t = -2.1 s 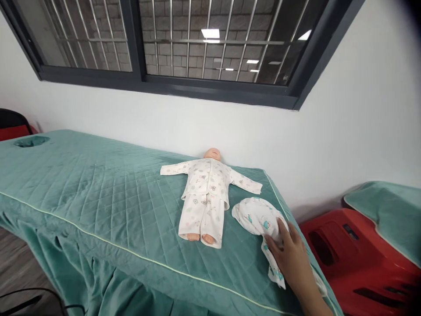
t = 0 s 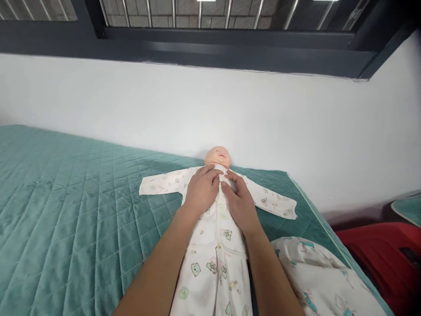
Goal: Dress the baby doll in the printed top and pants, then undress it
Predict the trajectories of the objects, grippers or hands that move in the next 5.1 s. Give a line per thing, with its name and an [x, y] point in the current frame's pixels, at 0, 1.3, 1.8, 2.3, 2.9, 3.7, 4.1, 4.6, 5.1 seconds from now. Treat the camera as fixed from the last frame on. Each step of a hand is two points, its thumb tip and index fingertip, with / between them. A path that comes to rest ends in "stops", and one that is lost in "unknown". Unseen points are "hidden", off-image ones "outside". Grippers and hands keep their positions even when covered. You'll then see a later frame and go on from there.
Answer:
white printed baby top: [218, 206] [219, 209] [216, 209] [216, 208] [210, 199] [214, 193] stops
left hand: [216, 176]/[224, 173] [224, 184]/[217, 197] [217, 211]/[220, 207] [220, 206]/[214, 207] [188, 185]/[184, 181] [189, 179]/[190, 172] [175, 174]/[178, 169] stops
right hand: [224, 182]/[225, 176] [224, 199]/[228, 183] [221, 206]/[225, 183] [227, 203]/[229, 182] [218, 200]/[223, 198] [242, 197]/[243, 190] [260, 203]/[255, 194] [241, 179]/[238, 176] [247, 180]/[242, 180]

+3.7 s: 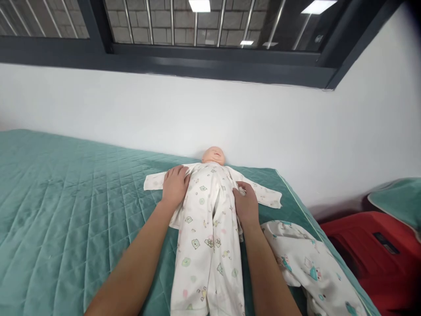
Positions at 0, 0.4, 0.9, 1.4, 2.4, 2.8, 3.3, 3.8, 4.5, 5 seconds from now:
white printed baby top: [210, 186] [210, 187] [208, 187] [209, 188] [200, 190] [184, 197] [183, 199] [182, 197] [216, 191] [246, 202]
left hand: [189, 175]/[189, 169] [176, 171]/[178, 168] [175, 172]/[176, 169] [175, 172]/[176, 169] [175, 173]/[177, 167] [168, 175]/[175, 167] [167, 178]/[170, 171] [174, 178]/[176, 170] [170, 180]/[171, 170] [238, 182]/[234, 183]
right hand: [235, 189]/[235, 184] [250, 194]/[246, 187] [234, 175]/[232, 173] [240, 176]/[235, 177] [179, 177]/[178, 174] [185, 173]/[182, 170] [185, 172]/[182, 167] [202, 162]/[198, 162] [254, 182]/[250, 175] [252, 183]/[248, 180]

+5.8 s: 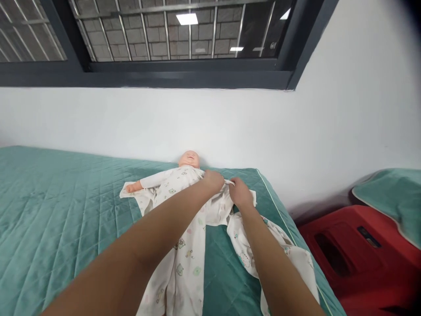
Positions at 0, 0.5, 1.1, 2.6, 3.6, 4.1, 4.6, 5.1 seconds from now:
baby doll: [181, 211] [180, 209] [173, 207] [170, 203] stops
white printed baby top: [218, 205] [218, 204] [215, 200] [182, 194] stops
white printed baby pants: [179, 248] [179, 248] [179, 248] [179, 248] [173, 241] [173, 245] [176, 249] [176, 252]
left hand: [218, 186]/[219, 184] [216, 178]/[218, 177] [206, 174]/[211, 169] [168, 180]/[162, 173] [179, 178]/[180, 180] [182, 183]/[179, 188] [163, 193]/[160, 199] [161, 209]/[159, 207]
right hand: [232, 184]/[230, 182] [236, 186]/[231, 182] [235, 181]/[233, 181] [219, 181]/[217, 174] [186, 191]/[193, 173] [188, 191]/[190, 190] [192, 195]/[195, 196] [195, 196]/[196, 198]

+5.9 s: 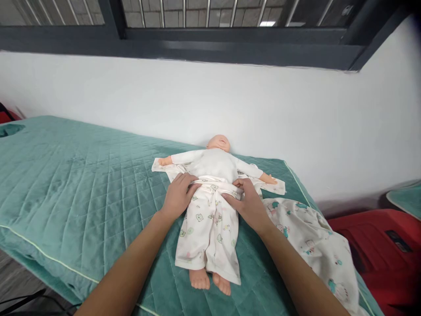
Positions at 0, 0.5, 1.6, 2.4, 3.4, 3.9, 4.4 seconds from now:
white printed baby pants: [210, 226] [212, 221] [212, 229] [211, 217] [208, 228] [207, 232] [206, 259]
left hand: [199, 183]/[198, 181] [206, 172]/[207, 171] [198, 196]/[197, 195] [201, 182]/[202, 181] [197, 213]/[196, 205] [199, 272]/[198, 225] [182, 271]/[196, 245]
right hand: [225, 193]/[233, 186] [222, 191]/[234, 191] [235, 206]/[234, 201] [221, 214]/[228, 198] [217, 243]/[223, 241] [203, 268]/[215, 240] [213, 284]/[222, 269]

